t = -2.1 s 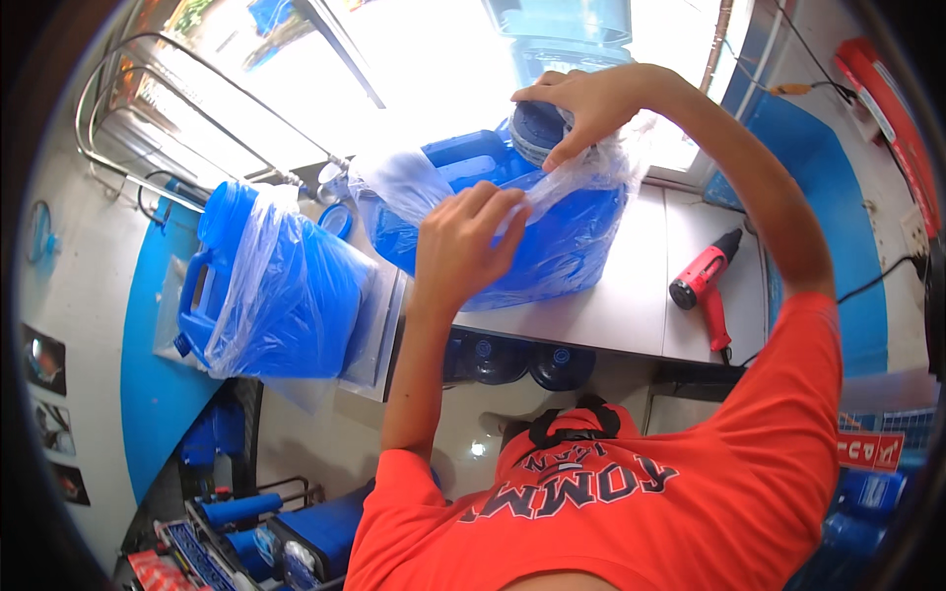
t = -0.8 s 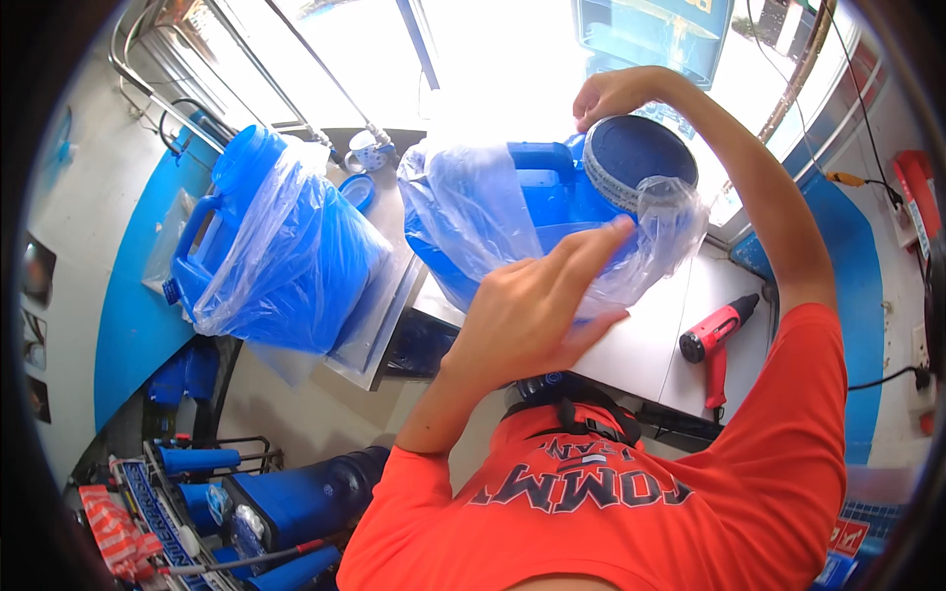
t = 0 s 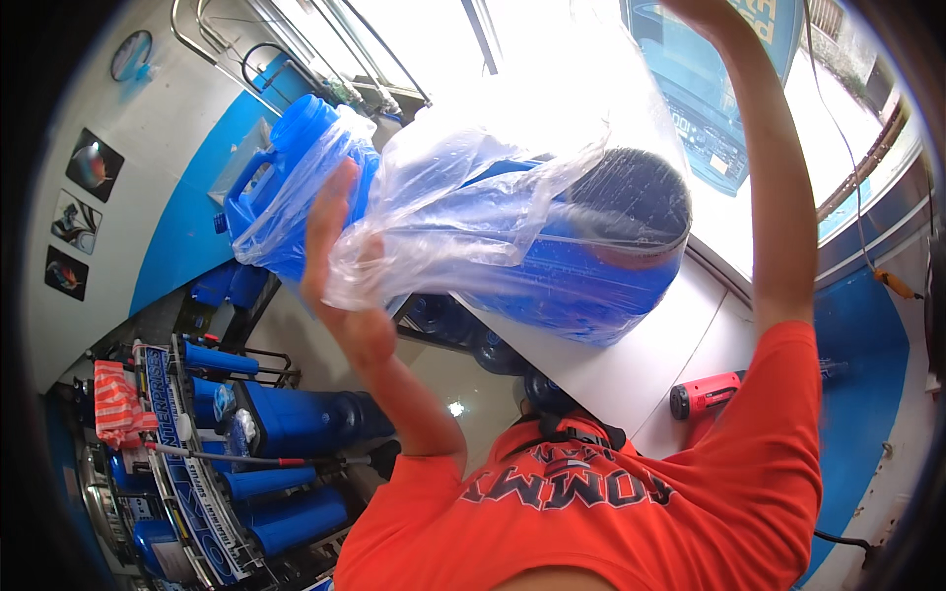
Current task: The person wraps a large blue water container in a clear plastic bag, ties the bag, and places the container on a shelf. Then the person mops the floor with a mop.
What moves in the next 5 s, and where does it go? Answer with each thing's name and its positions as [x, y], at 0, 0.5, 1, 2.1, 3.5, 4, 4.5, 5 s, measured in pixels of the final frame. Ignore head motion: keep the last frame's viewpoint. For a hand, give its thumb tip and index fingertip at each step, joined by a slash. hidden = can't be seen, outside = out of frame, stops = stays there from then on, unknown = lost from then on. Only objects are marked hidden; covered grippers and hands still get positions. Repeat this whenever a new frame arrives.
clear plastic bag: [503, 214] [489, 253] [548, 229] [534, 245] [503, 224] [496, 219] [490, 236] [512, 238]
left hand: [390, 237]/[370, 189] [334, 275]/[434, 114] [534, 101]/[554, 83] [445, 6]/outside outside [409, 38]/outside [425, 20]/[444, 30] [489, 39]/[513, 60]
right hand: outside [587, 2]/outside [549, 349]/[533, 320] [843, 353]/[875, 265] [557, 2]/outside [487, 47]/[503, 37] [740, 173]/[686, 159] [748, 226]/[692, 210]

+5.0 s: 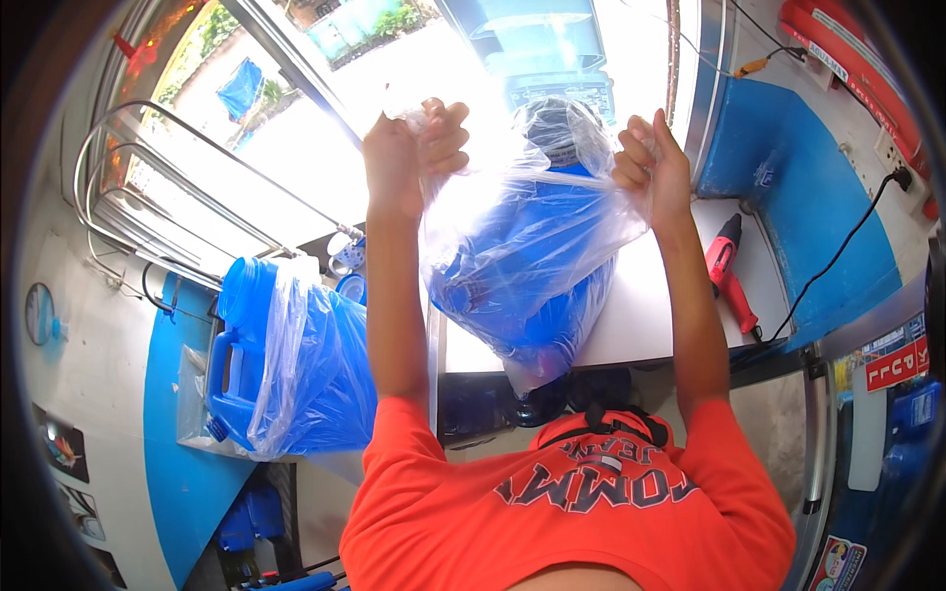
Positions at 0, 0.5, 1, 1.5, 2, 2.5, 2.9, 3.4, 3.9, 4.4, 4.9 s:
clear plastic bag: [525, 229] [536, 234] [533, 235] [531, 246] [533, 251] [524, 249] [522, 234] [533, 236] [526, 248] [523, 249] [532, 255]
left hand: [419, 87]/[450, 91] [550, 116]/[552, 112] [479, 77]/[523, 103] [505, 136]/[557, 151] [494, 113]/[496, 110] [468, 99]/[467, 73] [435, 129]/[451, 135] [469, 143]/[476, 128] [485, 135]/[489, 153] [486, 161]/[511, 127] [502, 144]/[510, 101]
right hand: [656, 102]/[619, 121] [436, 120]/[443, 115] [554, 108]/[540, 92] [519, 98]/[518, 102] [524, 145]/[524, 142] [517, 118]/[528, 106] [596, 236]/[594, 232] [614, 113]/[616, 115] [470, 135]/[471, 105] [510, 147]/[507, 138] [506, 162]/[507, 152]

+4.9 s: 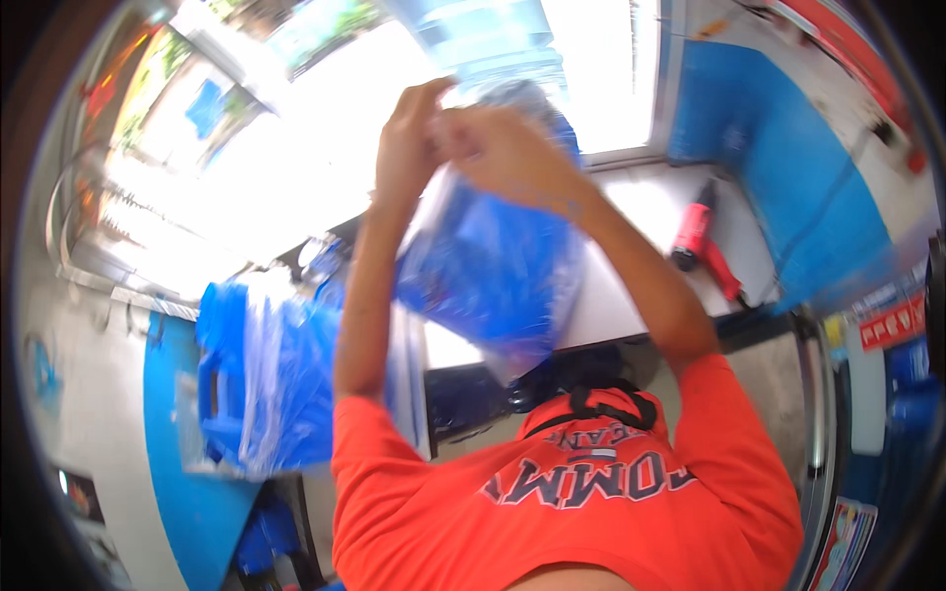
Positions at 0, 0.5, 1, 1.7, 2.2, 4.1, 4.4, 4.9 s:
red heat gun with black cord: [698, 236] [698, 236] [698, 236] [698, 236] [699, 232] [678, 191] [673, 190] [666, 193]
left hand: [449, 135]/[452, 90] [421, 163]/[427, 127] [424, 147]/[413, 118] [369, 168]/[367, 158] [290, 276]/[284, 243] [682, 247]/[700, 287] [675, 243]/[700, 278] [697, 273]/[703, 296]
right hand: [452, 153]/[453, 143] [444, 161]/[450, 140] [442, 164]/[445, 145] [513, 238]/[517, 218] [707, 280]/[721, 260] [721, 250]/[715, 243] [704, 226]/[695, 223] [710, 212]/[698, 205]

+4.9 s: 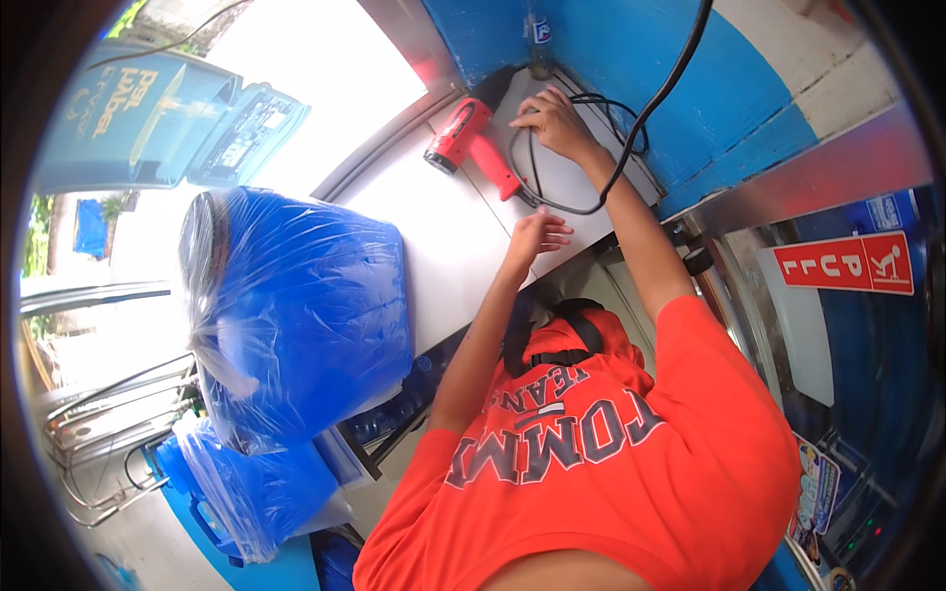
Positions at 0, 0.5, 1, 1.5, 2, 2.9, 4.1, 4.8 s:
aluminium-framed glass door: [776, 355] [776, 355] [773, 283] [763, 380] [631, 524] outside outside [613, 567]
left hand: [542, 208]/[562, 226] [446, 341]/[457, 324] [410, 455]/[428, 448] [367, 528]/[384, 523] [468, 562]/[481, 548] outside/[454, 589] outside [473, 391]/[475, 389]
right hand: [536, 128]/[517, 127] [673, 212]/[670, 191] [749, 219]/[756, 227] [701, 238]/[712, 236] [589, 391]/[604, 385] [534, 579]/[541, 576] [513, 557]/[526, 555] [515, 554]/[514, 551]

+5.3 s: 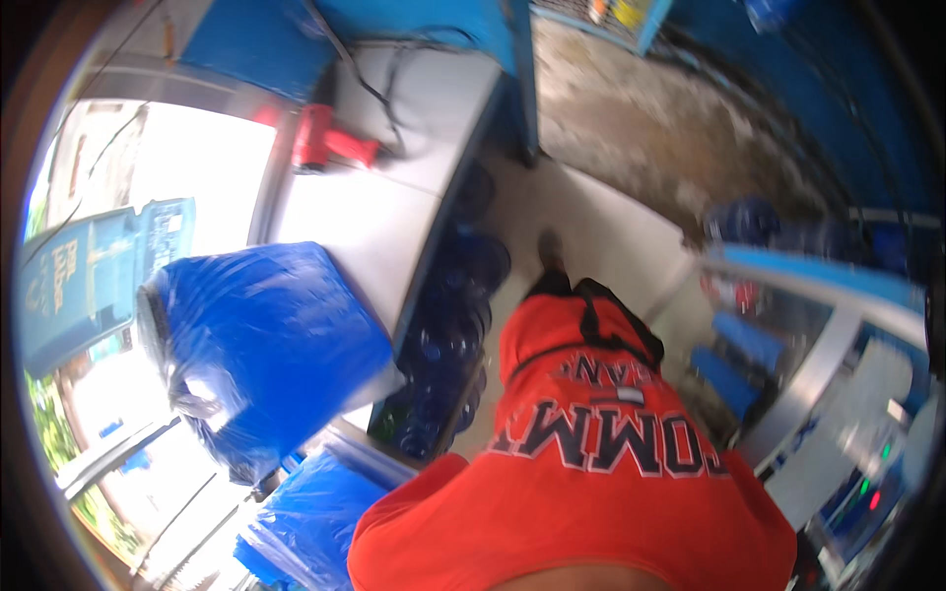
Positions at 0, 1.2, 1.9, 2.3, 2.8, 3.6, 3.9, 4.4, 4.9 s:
large blue water container: [266, 352] [277, 364] [284, 339] [304, 333] [312, 307] [345, 289] [359, 283] [428, 293] [636, 258]
clear plastic bag: [259, 355] [271, 370] [283, 343] [298, 332] [306, 300] [335, 279] [350, 273] [414, 290] [612, 268]
aluminium-framed glass door: [806, 384] [643, 487] [631, 481] [653, 451] stops
left hand: [490, 397]/[492, 398] [549, 383]/[542, 397] [517, 374]/[516, 381] [476, 344]/[476, 328] [404, 328]/[401, 344] [467, 246]/[465, 239] [450, 267]/[448, 259] [500, 275]/[495, 268] [676, 169]/[664, 172]
right hand: [692, 382]/[691, 381] [185, 420]/[181, 430] [208, 405]/[201, 403] [201, 385]/[190, 420] [231, 387]/[215, 407] [281, 389]/[297, 416] [303, 395]/[317, 410] [492, 426]/[489, 425] [699, 249]/[701, 285]

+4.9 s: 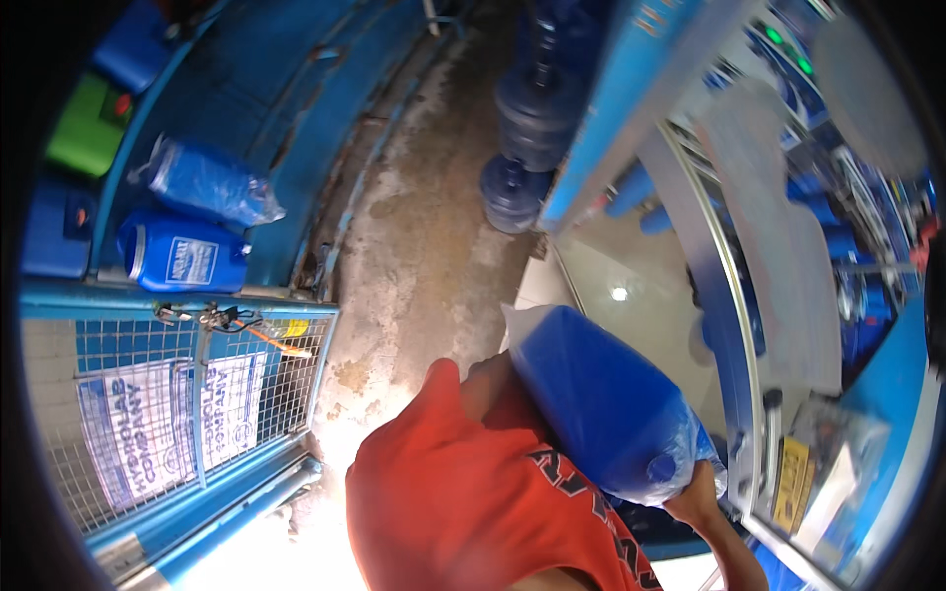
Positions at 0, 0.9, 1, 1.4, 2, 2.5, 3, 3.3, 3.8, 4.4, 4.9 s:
large blue water container: [609, 406] [394, 172] [366, 151] [325, 119] [316, 114] [298, 113] [284, 102] [242, 102] [258, 105] stops
clear plastic bag: [613, 414] [399, 170] [371, 149] [328, 116] [322, 110] [302, 111] [281, 101] [240, 101] [254, 106] [260, 108] [263, 104]
left hand: [495, 336]/[498, 343] [352, 201]/[369, 200] [331, 185]/[348, 183] [304, 168]/[320, 164] [302, 164]/[320, 159] [301, 165]/[320, 158] [288, 170]/[304, 157] [282, 139]/[271, 170] [300, 162]/[315, 173] [327, 174]/[325, 164] [311, 189]/[315, 178]
right hand: [654, 482]/[673, 454] [396, 137]/[401, 122] [368, 108]/[371, 92] [313, 73]/[318, 66] [306, 85]/[306, 81] [272, 78]/[271, 83] [220, 81]/[226, 82] [199, 94]/[211, 90] [197, 95]/[204, 92] [203, 95]/[207, 98] [206, 84]/[212, 84]

